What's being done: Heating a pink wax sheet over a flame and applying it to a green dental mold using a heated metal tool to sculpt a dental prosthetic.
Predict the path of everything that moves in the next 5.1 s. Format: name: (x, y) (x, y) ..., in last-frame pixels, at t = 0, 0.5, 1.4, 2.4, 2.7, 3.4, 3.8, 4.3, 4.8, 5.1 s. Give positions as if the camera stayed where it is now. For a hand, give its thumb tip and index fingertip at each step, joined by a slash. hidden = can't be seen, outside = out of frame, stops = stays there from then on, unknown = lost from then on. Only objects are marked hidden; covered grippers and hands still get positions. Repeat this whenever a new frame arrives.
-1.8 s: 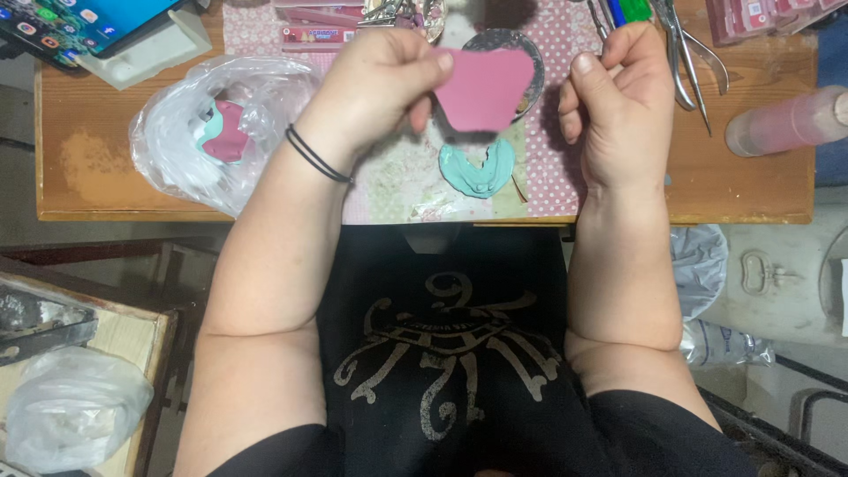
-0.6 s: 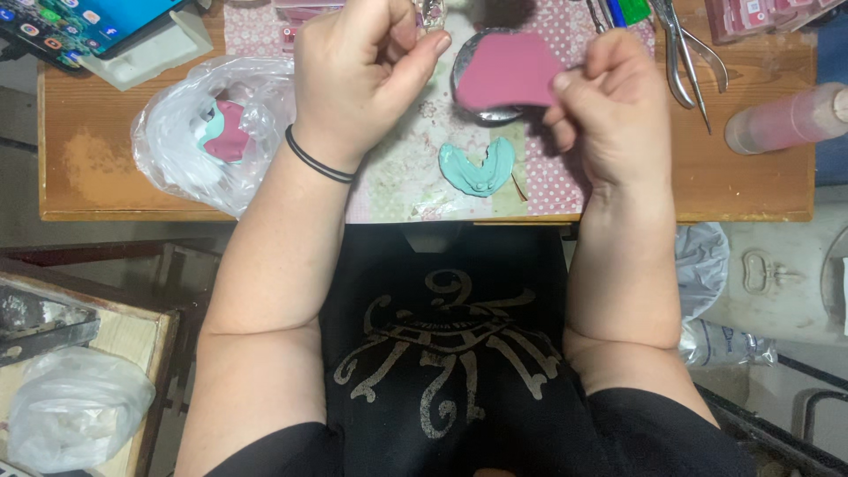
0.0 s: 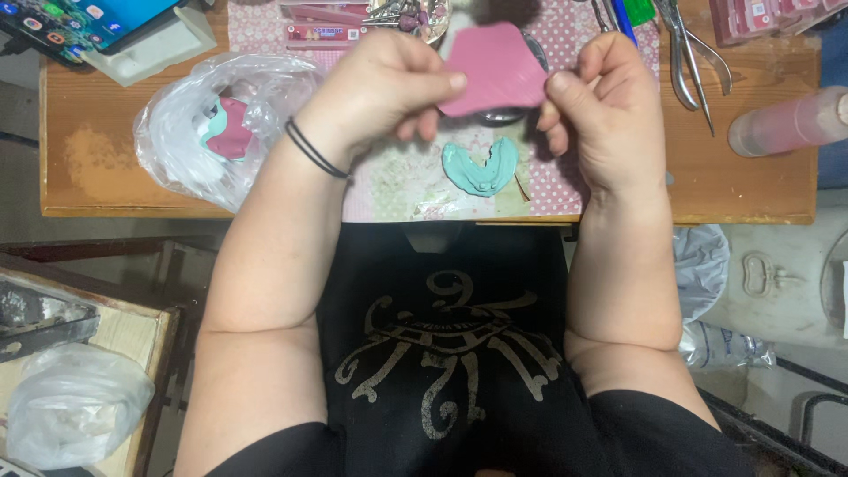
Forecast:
pink wax sheet: (492, 69) (474, 51) (547, 66) (485, 88) (478, 84) (520, 68) (509, 75) (492, 74) (477, 50) (514, 47)
left hand: (464, 82)/(461, 99) (447, 60)/(424, 84) (450, 58)/(455, 45) (448, 61)/(449, 85) (444, 51)/(437, 82) (474, 92)/(460, 83) (444, 32)/(409, 52) (463, 67)/(457, 89) (442, 42)/(419, 79) (462, 58)/(447, 53)
right hand: (552, 76)/(583, 79) (581, 56)/(613, 66) (591, 63)/(626, 49) (582, 58)/(614, 62) (578, 59)/(609, 65) (558, 83)/(589, 76) (546, 88)/(580, 86) (540, 89)/(577, 85) (579, 58)/(612, 68) (603, 58)/(585, 74)

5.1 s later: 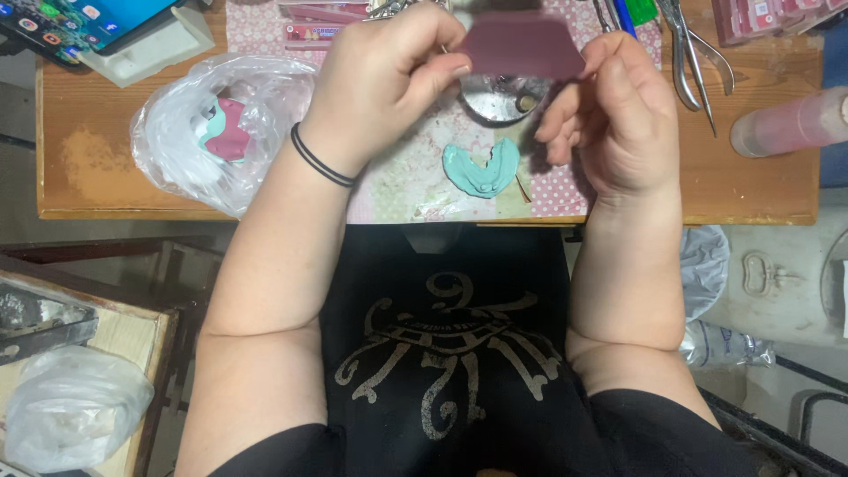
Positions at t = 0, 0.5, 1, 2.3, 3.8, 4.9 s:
pink wax sheet: (517, 46) (547, 56) (503, 94) (514, 77) (473, 55) (524, 78)
left hand: (464, 58)/(448, 53) (446, 47)/(439, 43) (449, 35)/(430, 45) (476, 80)/(467, 76) (450, 56)/(429, 85) (433, 32)/(450, 36)
right hand: (607, 58)/(588, 73) (594, 63)/(622, 57) (543, 90)/(573, 79) (566, 79)/(583, 75) (584, 55)/(603, 67) (570, 65)/(605, 58)

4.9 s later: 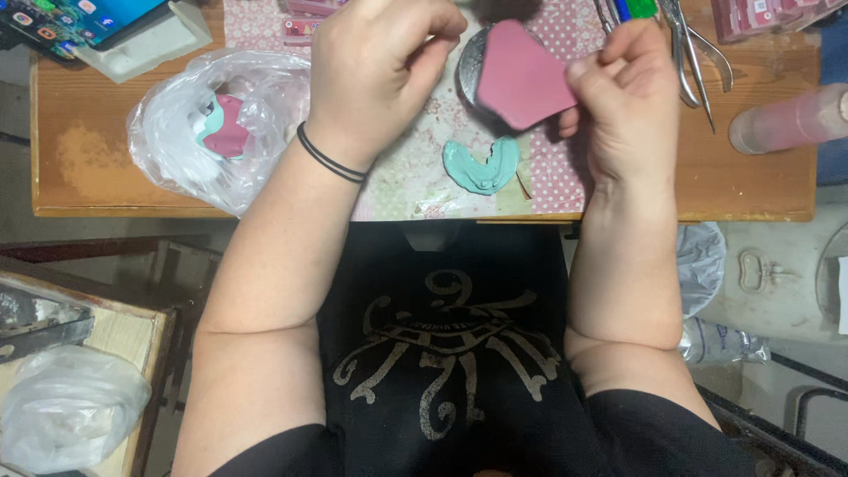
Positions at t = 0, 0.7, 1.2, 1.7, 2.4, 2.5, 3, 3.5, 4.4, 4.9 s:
pink wax sheet: (523, 76) (495, 85) (543, 56) (499, 31) (550, 63) (551, 55) (497, 37) (528, 60) (504, 61) (530, 53)
left hand: (434, 29)/(450, 34) (468, 38)/(476, 25) (500, 66)/(496, 67) (447, 15)/(440, 45) (493, 74)/(485, 89) (493, 67)/(480, 84) (441, 29)/(442, 39) (458, 36)/(453, 13) (452, 31)/(436, 42) (490, 60)/(474, 69)
right hand: (569, 63)/(605, 56) (545, 69)/(584, 68) (605, 49)/(596, 64) (546, 53)/(550, 63) (622, 66)/(610, 75) (615, 53)/(615, 65) (542, 72)/(547, 73) (578, 60)/(588, 48) (555, 53)/(601, 46) (591, 36)/(590, 46)

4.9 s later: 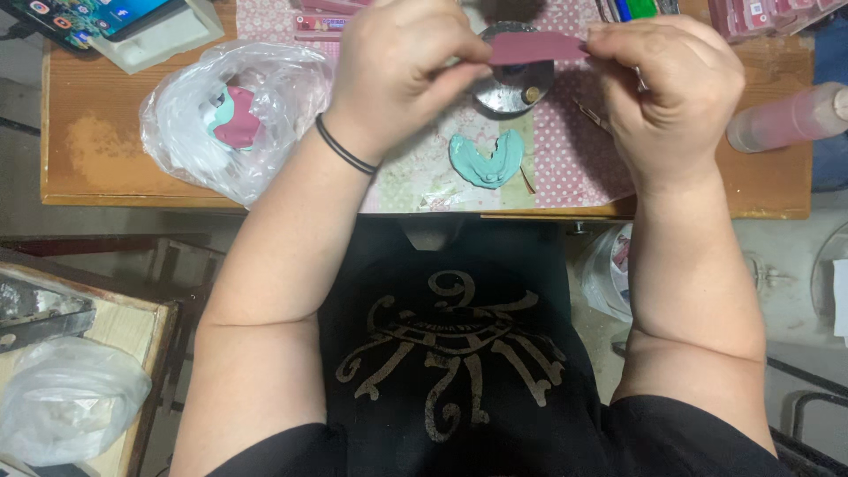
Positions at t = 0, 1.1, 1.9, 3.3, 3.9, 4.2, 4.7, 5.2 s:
pink wax sheet: (535, 48) (517, 52) (505, 47) (512, 40) (497, 76) (520, 39) (564, 50) (509, 158)
left hand: (497, 54)/(480, 63) (486, 46)/(474, 50) (459, 25)/(447, 29) (448, 32)/(450, 35) (460, 29)/(457, 16) (474, 33)/outside (498, 50)/(500, 58) (451, 144)/(447, 157)
right hand: (593, 33)/(593, 42) (583, 66)/(594, 66) (543, 67)/(570, 32) (558, 52)/(574, 46) (539, 67)/(583, 48) (570, 54)/(579, 52) (634, 43)/(628, 44) (551, 141)/(572, 100)

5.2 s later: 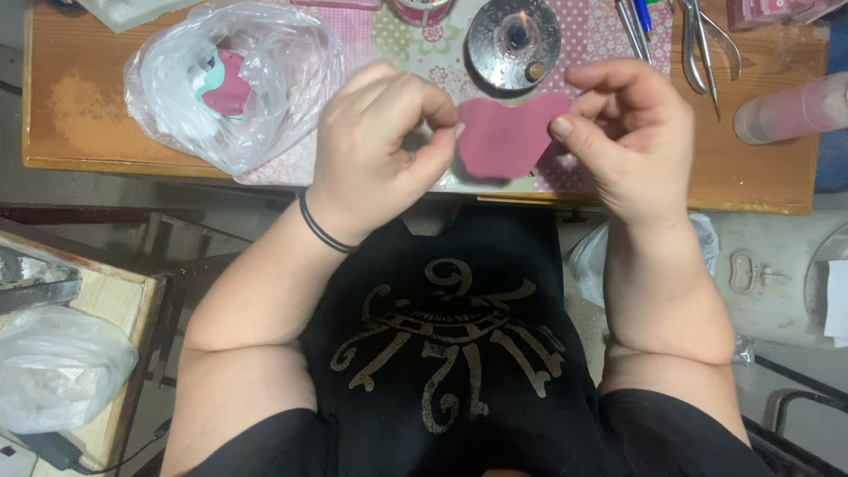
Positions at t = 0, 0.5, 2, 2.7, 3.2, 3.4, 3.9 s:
pink wax sheet: (507, 135) (491, 138) (493, 156) (498, 154) (494, 156) (510, 146) (509, 144)
left hand: (447, 116)/(443, 130) (443, 125)/(444, 122) (471, 140)/(469, 118) (480, 129)/(474, 113) (477, 124)/(473, 102) (488, 191)/(502, 131) (508, 171)/(495, 148)
right hand: (551, 120)/(576, 78) (531, 113)/(535, 104) (505, 133)/(522, 132) (512, 132)/(523, 127) (508, 133)/(524, 133) (520, 119)/(534, 130) (509, 119)/(522, 133)

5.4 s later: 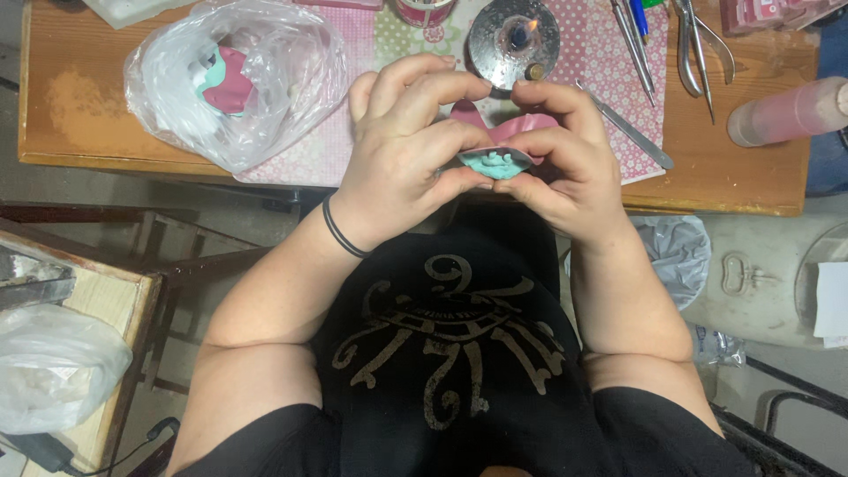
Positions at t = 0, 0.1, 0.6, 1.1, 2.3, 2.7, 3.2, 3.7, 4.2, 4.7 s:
pink wax sheet: (504, 135) (504, 135) (495, 147) (504, 149) (518, 132) (514, 102) (499, 91) (494, 107) (493, 110) (491, 119)
green dental mold: (497, 162) (498, 164) (457, 110) (473, 128) (471, 104) (462, 78) (445, 68) (439, 79) (440, 83) (440, 90)
plastic torch bottle with pink liquid: (791, 113) (791, 113) (791, 113) (791, 113) (811, 108) (642, 151) (542, 172) (563, 146) (564, 154) (799, 112)
left hand: (505, 173)/(481, 147) (506, 174)/(486, 147) (474, 129)/(464, 129) (489, 123)/(468, 120) (476, 102)/(472, 97) (465, 80)/(463, 66) (449, 70)/(446, 62) (442, 85)/(441, 78) (446, 90)/(441, 87) (447, 94)/(446, 88)
right hand: (498, 179)/(501, 148) (499, 182)/(502, 151) (489, 174)/(488, 153) (520, 131)/(530, 107) (796, 117)/outside (596, 182)/(656, 145) (510, 201)/(553, 148) (535, 164)/(584, 119) (533, 170)/(576, 134) (755, 118)/(835, 99)

